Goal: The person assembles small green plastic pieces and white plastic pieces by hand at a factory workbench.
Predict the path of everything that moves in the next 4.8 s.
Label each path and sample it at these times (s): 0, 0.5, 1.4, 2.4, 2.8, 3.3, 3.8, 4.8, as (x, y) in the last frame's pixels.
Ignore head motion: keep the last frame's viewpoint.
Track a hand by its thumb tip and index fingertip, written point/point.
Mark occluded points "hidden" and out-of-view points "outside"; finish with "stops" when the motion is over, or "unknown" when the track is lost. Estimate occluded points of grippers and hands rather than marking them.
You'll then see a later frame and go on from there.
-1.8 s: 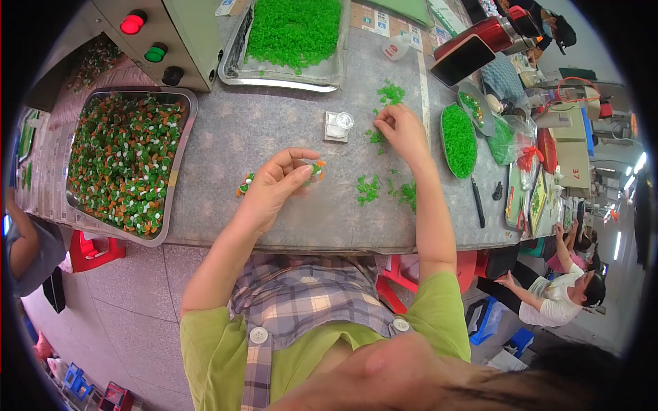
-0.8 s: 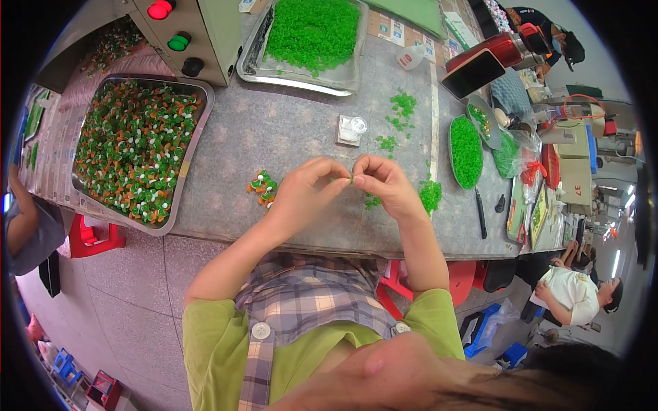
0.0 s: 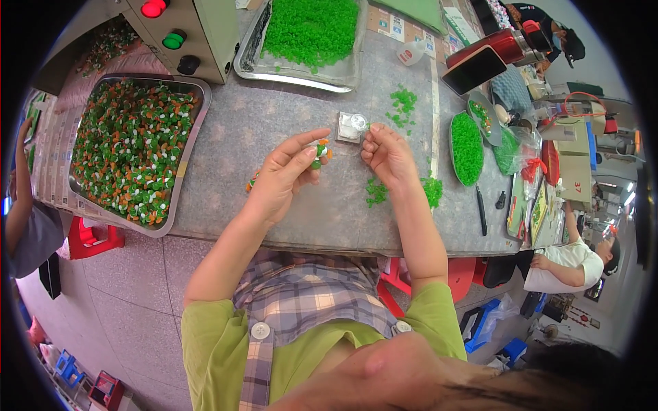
green, white and orange toy duck: (320, 154) (325, 154) (336, 166) (335, 170) (159, 110) hidden hidden hidden
left hand: (314, 149)/(323, 132) (331, 168)/(329, 133) (342, 183)/(337, 145) (343, 189)/(338, 151) (167, 119)/(150, 97) (230, 91)/(227, 74) (469, 81)/(459, 40) (482, 69)/(457, 29)
right hand: (375, 127)/(374, 129) (374, 125)/(374, 128) (352, 164)/(352, 164) (361, 164)/(361, 161) (387, 179)/(388, 177) (423, 146)/(426, 147) (454, 163)/(457, 166) (450, 166)/(452, 168)

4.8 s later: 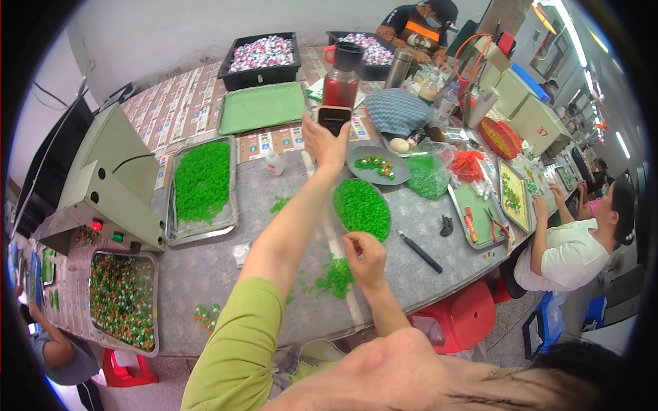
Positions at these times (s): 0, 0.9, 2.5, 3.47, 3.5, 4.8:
left hand: (346, 126)/(299, 112) (177, 305)/(176, 298) (182, 306)/(181, 299) unknown
right hand: (347, 238)/(350, 239) (366, 167)/(379, 156) (339, 161)/(358, 137) (335, 139)/(357, 137) (337, 138)/(358, 136) (347, 145)/(359, 143)

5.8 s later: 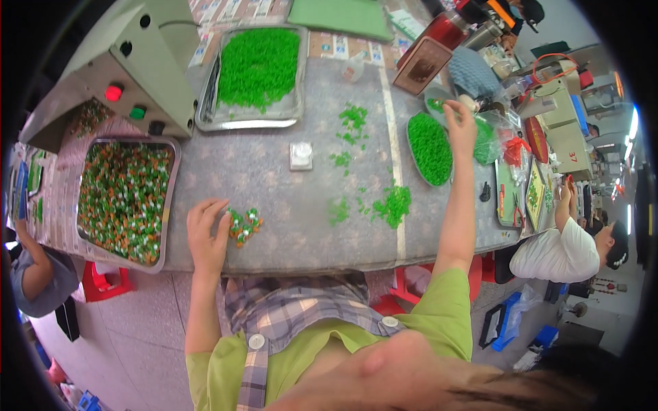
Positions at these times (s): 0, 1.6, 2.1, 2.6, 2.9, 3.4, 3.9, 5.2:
right hand: (446, 106)/(449, 103) (392, 109)/(402, 105) (392, 108)/(404, 106) (384, 96)/(401, 96) (409, 132)/(415, 124) (375, 186)/(376, 182) (367, 189)/(366, 186) (312, 213)/(313, 207)

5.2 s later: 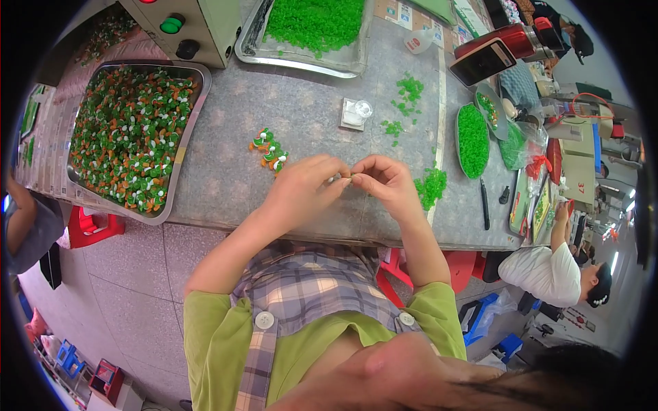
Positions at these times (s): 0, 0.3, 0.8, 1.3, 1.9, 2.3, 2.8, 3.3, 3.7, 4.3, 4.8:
green, white and orange toy duck: (340, 177) (337, 168) (329, 158) (338, 167) (342, 171) (345, 175) (335, 179) (332, 159) (352, 187) (349, 176) (332, 161)
left hand: (345, 182)/(345, 175) (342, 169)/(340, 158) (331, 167)/(338, 149) (348, 185)/(346, 150) (351, 186)/(346, 157) (348, 189)/(350, 157) (338, 191)/(339, 141) (332, 160)/(338, 149) (350, 175)/(359, 181) (345, 176)/(344, 170) (329, 151)/(334, 134)
right hand: (355, 178)/(355, 171) (383, 121)/(385, 122) (376, 109)/(382, 108) (358, 164)/(358, 161) (351, 170)/(352, 167) (353, 174)/(359, 174) (348, 183)/(351, 173) (389, 120)/(395, 118) (363, 170)/(369, 165) (359, 172)/(357, 169) (381, 112)/(381, 116)

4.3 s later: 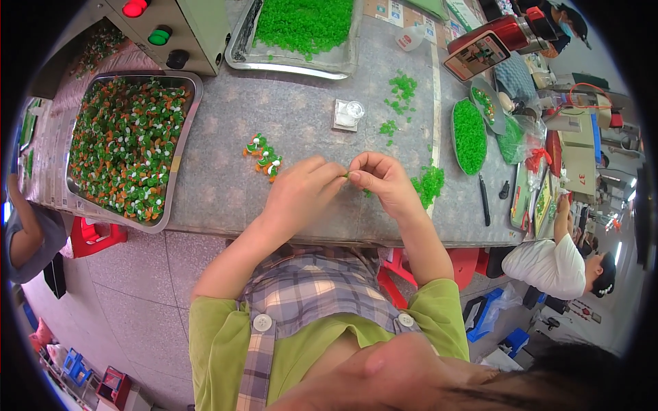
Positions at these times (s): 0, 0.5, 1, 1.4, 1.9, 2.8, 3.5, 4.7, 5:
green, white and orange toy duck: (343, 178) (325, 163) (326, 152) (335, 162) (335, 164) (243, 133) (320, 173) (331, 172) (312, 165)
left hand: (340, 179)/(338, 172) (322, 154)/(327, 136) (329, 164)/(330, 134) (341, 179)/(333, 142) (344, 181)/(335, 146) (247, 139)/(246, 116) (303, 160)/(335, 144) (320, 163)/(344, 150) (300, 160)/(315, 142)
right hand: (353, 174)/(352, 171) (374, 112)/(375, 117) (373, 112)/(374, 117) (351, 160)/(350, 159) (350, 165)/(350, 164) (401, 154)/(401, 151) (319, 196)/(341, 174) (330, 190)/(347, 166) (330, 185)/(335, 165)

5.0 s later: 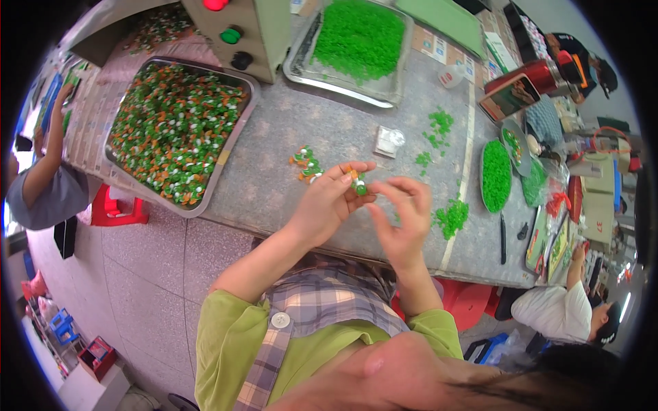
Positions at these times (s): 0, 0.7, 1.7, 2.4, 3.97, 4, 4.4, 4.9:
green, white and orange toy duck: hidden hidden hidden hidden (368, 193) (367, 193) (358, 190) (377, 184)
left hand: (347, 175)/(362, 162) (211, 121)/(211, 103) (307, 153)/(313, 132) (334, 182)/(335, 166) (371, 197)/(373, 186) (370, 199)/(373, 189) (365, 193)/(365, 183) (378, 189)/(385, 171)
right hand: (370, 203)/(378, 184) (464, 201)/(470, 197) (438, 208)/(441, 206) (422, 198)/(422, 192) (419, 149)/(419, 152) (419, 145)/(419, 148) (414, 142)/(417, 146) (396, 182)/(398, 178)

